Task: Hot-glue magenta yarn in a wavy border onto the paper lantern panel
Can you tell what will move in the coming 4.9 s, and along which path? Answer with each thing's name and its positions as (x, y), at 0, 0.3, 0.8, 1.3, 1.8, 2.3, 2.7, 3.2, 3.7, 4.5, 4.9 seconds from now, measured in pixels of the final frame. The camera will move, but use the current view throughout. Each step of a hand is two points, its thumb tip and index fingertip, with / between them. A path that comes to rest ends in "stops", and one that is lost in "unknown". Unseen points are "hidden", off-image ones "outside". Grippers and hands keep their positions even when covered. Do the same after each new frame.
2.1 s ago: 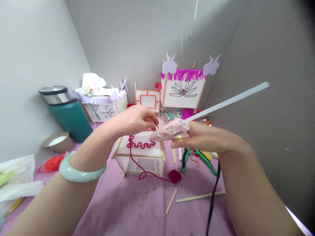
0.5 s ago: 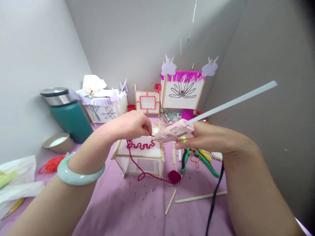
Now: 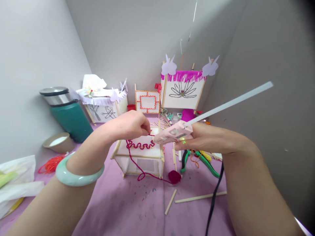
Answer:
left hand: (146, 133)/(148, 136) (145, 133)/(148, 137) (146, 133)/(148, 136) (145, 134)/(146, 137) (142, 134)/(146, 137) (140, 134)/(143, 137) (140, 135)/(143, 139) stops

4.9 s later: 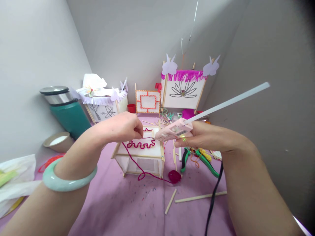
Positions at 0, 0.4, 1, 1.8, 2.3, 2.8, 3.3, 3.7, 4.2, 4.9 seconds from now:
left hand: (139, 136)/(141, 141) (137, 136)/(141, 142) (137, 134)/(140, 138) (138, 134)/(141, 137) (139, 129)/(137, 135) (138, 128)/(135, 133) (137, 127)/(139, 132) (137, 127)/(138, 133) (137, 123)/(143, 125) (139, 123)/(141, 127)
right hand: (176, 145)/(160, 135) (177, 143)/(162, 134) (177, 145)/(161, 136) (176, 141)/(162, 133) (173, 143)/(157, 131) (172, 142)/(158, 133) (173, 143)/(157, 132) (172, 141)/(156, 132) (171, 140)/(157, 131) (171, 142)/(155, 130)

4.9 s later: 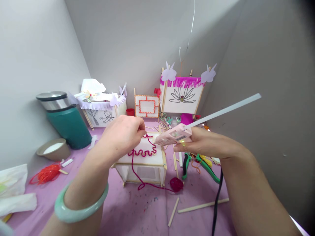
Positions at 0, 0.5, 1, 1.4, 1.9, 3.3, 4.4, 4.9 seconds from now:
left hand: (141, 131)/(142, 134) (150, 129)/(149, 133) (151, 129)/(152, 132) (152, 131)/(152, 134) (153, 133)/(150, 139) (151, 136)/(150, 141) (149, 137)/(146, 143) (148, 135)/(147, 140)
right hand: (174, 151)/(157, 137) (174, 150)/(158, 139) (170, 150)/(155, 137) (171, 147)/(162, 143) (172, 150)/(157, 138) (174, 151)/(158, 139) (176, 147)/(163, 137) (172, 147)/(161, 141)

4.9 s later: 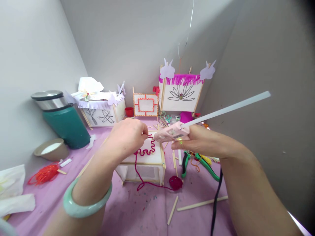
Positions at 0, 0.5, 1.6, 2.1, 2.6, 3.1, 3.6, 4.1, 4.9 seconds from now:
pink hot glue gun: (173, 132) (173, 132) (173, 133) (174, 131) (173, 132) (179, 127) (184, 124) (179, 127) (175, 128)
magenta yarn strand: (135, 163) (135, 164) (136, 164) (136, 164) (136, 164) (134, 163) (134, 164) (122, 167) (132, 154)
left hand: (146, 134)/(145, 139) (146, 134)/(146, 139) (146, 135)/(145, 139) (146, 135)/(146, 139) (145, 135)/(146, 139) (147, 133)/(147, 135) (136, 187)/(136, 189) (141, 186)/(143, 193) (138, 120)/(142, 125)
right hand: (170, 146)/(159, 139) (170, 146)/(160, 141) (171, 147)/(157, 136) (172, 143)/(161, 137) (171, 147)/(156, 137) (175, 141)/(162, 130) (179, 139)/(167, 128) (175, 141)/(161, 130) (172, 142)/(158, 131)

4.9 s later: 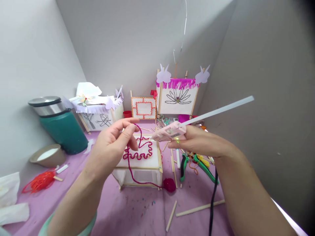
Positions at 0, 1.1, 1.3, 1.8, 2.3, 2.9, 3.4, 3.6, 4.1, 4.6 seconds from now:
left hand: (135, 125)/(139, 130) (143, 123)/(142, 127) (143, 124)/(141, 130) (142, 125)/(140, 131) (141, 125)/(140, 132) (143, 127)/(141, 133) (142, 126)/(141, 133) (142, 127)/(140, 134) (143, 127)/(140, 133) (144, 125)/(143, 132)

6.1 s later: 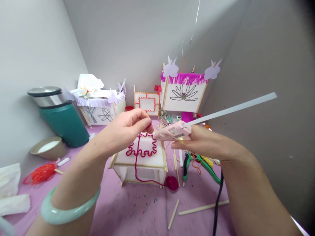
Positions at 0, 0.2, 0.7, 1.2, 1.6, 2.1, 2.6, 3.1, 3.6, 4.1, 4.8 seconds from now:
magenta yarn strand: (137, 155) (136, 155) (141, 154) (147, 150) (148, 149) (148, 149) (148, 149) (147, 150) (151, 149) stops
left hand: (152, 120)/(152, 129) (153, 120)/(152, 129) (158, 117)/(157, 126) (163, 116)/(160, 124) (163, 118)/(160, 125) (161, 115)/(163, 123) (166, 117)/(160, 122) (166, 118)/(156, 124) (164, 116)/(161, 122) (161, 111)/(161, 117) (163, 112)/(164, 116)
right hand: (172, 147)/(156, 133) (171, 148)/(157, 137) (172, 147)/(157, 138) (172, 148)/(159, 136) (172, 144)/(157, 130) (170, 143)/(157, 135) (171, 141)/(157, 131) (170, 142)/(158, 133) (171, 141)/(159, 135) (174, 142)/(159, 133) (170, 143)/(160, 139)

